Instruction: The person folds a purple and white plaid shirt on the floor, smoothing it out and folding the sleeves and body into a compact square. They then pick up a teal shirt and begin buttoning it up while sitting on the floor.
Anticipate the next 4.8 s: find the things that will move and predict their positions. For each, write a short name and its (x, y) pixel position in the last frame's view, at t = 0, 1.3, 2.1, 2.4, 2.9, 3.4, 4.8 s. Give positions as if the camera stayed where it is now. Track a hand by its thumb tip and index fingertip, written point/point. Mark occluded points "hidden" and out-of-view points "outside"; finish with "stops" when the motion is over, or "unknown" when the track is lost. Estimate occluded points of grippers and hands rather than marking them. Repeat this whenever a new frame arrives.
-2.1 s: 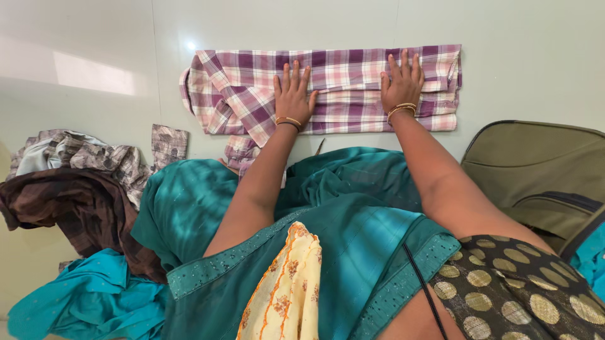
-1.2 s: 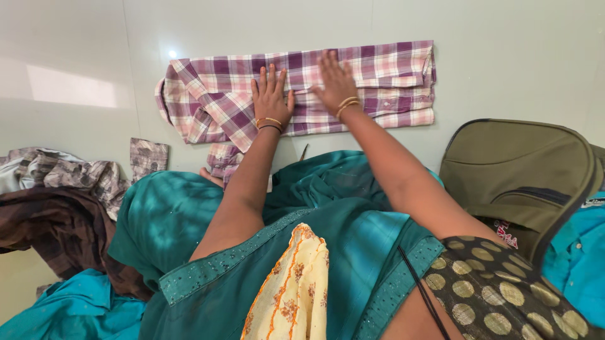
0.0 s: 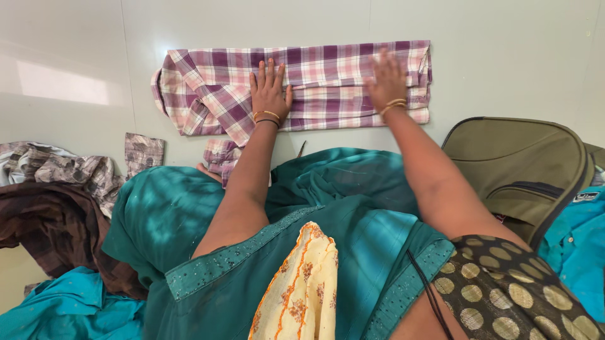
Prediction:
left hand: (289, 87)/(282, 64) (225, 74)/(214, 52) (284, 78)/(276, 55) (241, 74)/(235, 49) (278, 66)/(265, 37) (299, 104)/(296, 75) (300, 104)/(298, 75)
right hand: (368, 76)/(373, 54) (339, 97)/(335, 76) (337, 96)/(335, 74) (334, 97)/(331, 73) (333, 97)/(330, 74) (321, 91)/(325, 64) (301, 85)/(307, 56)

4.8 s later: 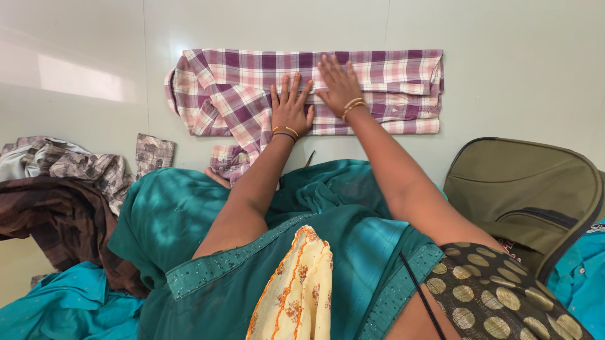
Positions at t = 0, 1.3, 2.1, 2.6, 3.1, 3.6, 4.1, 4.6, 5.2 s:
left hand: (311, 108)/(310, 79) (272, 178)/(250, 164) (248, 114)/(265, 109) (244, 109)/(280, 109) (264, 129)/(261, 123) (227, 106)/(228, 101) (232, 90)/(227, 89) (236, 102)/(230, 90) (235, 102)/(229, 90)
right hand: (313, 89)/(319, 61) (338, 98)/(341, 80) (300, 143)/(293, 108) (287, 145)/(287, 128) (316, 104)/(317, 102) (364, 99)/(361, 74) (421, 67)/(418, 56) (378, 76)/(383, 71) (372, 71)/(371, 71)

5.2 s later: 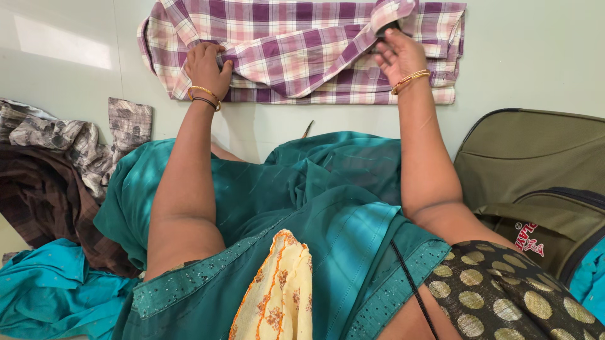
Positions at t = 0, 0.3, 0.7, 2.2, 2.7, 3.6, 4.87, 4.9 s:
left hand: (230, 65)/(223, 50) (230, 65)/(223, 51) (220, 53)/(216, 50) (305, 58)/(299, 23) (287, 30)/(267, 1) (227, 21)/outside (293, 71)/(287, 38) (293, 72)/(287, 38)
right hand: (390, 29)/(388, 29) (464, 8)/(475, 17) (458, 39)/(470, 49) (376, 44)/(401, 15) (382, 43)/(407, 16) (386, 42)/(409, 12) (383, 52)/(397, 23) (383, 52)/(397, 23)

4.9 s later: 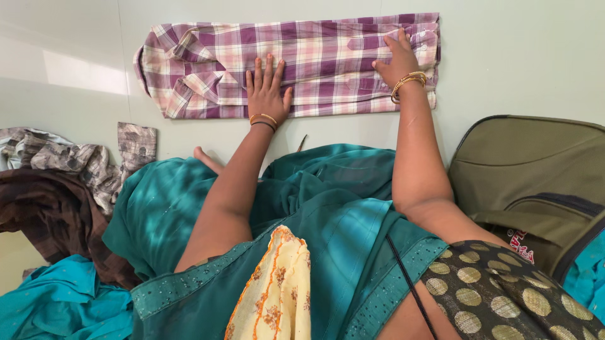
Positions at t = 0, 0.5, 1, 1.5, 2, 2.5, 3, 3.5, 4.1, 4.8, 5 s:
purple and white plaid shirt: (290, 68) (292, 67) (292, 66) (292, 63) (258, 66) (257, 68) (242, 67) stops
left hand: (289, 89)/(281, 58) (288, 89)/(282, 58) (288, 88)/(282, 57) (286, 86)/(279, 56) (302, 39)/(321, 35) (324, 60)/(313, 51) (254, 64)/(247, 56) (277, 91)/(270, 79) (267, 81)/(257, 72) (282, 77)/(273, 54) (327, 70)/(328, 40)
right hand: (374, 65)/(386, 37) (424, 48)/(460, 33) (414, 50)/(433, 54) (412, 42)/(429, 39) (350, 42)/(341, 42) (369, 36)/(367, 30) (364, 43)/(365, 35) (363, 49)/(363, 41) (363, 53)/(364, 45) (356, 55)/(357, 45) (354, 54)/(356, 44)

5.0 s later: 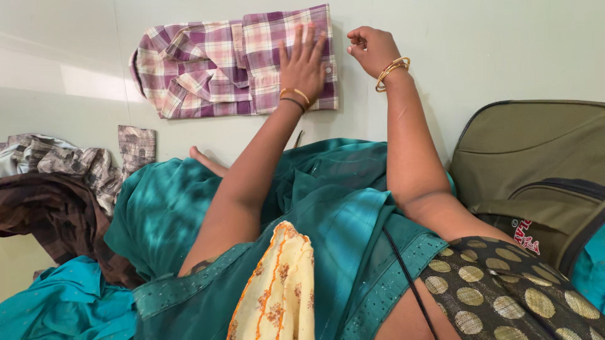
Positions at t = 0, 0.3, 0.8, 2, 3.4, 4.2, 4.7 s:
purple and white plaid shirt: (238, 66) (248, 65) (265, 69) (262, 65) (281, 68) stops
left hand: (322, 65)/(321, 35) (338, 66)/(335, 38) (333, 65)/(324, 34) (345, 61)/(345, 30) (326, 70)/(315, 40) (339, 68)/(334, 36) (309, 101)/(311, 67)
right hand: (348, 48)/(350, 38) (350, 45)/(346, 38) (355, 52)/(352, 34) (353, 60)/(353, 27) (363, 47)/(364, 31) (347, 78)/(340, 39) (346, 75)/(343, 40)

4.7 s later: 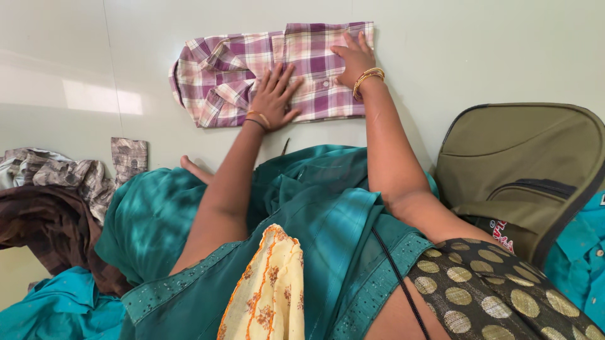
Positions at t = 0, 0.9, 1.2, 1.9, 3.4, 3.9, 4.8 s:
purple and white plaid shirt: (274, 76) (274, 67) (287, 65) (292, 62) (288, 67) (291, 88) (291, 76)
left hand: (301, 109)/(302, 76) (318, 69)/(301, 36) (281, 114)/(286, 82) (278, 69)/(280, 64) (256, 103)/(261, 89) (256, 110)/(267, 107) (259, 86)/(252, 80)
right hand: (336, 84)/(333, 50) (341, 39)/(346, 26) (343, 39)/(349, 26) (333, 68)/(346, 57) (331, 78)/(320, 69) (334, 98)/(329, 102) (327, 84)/(333, 78)

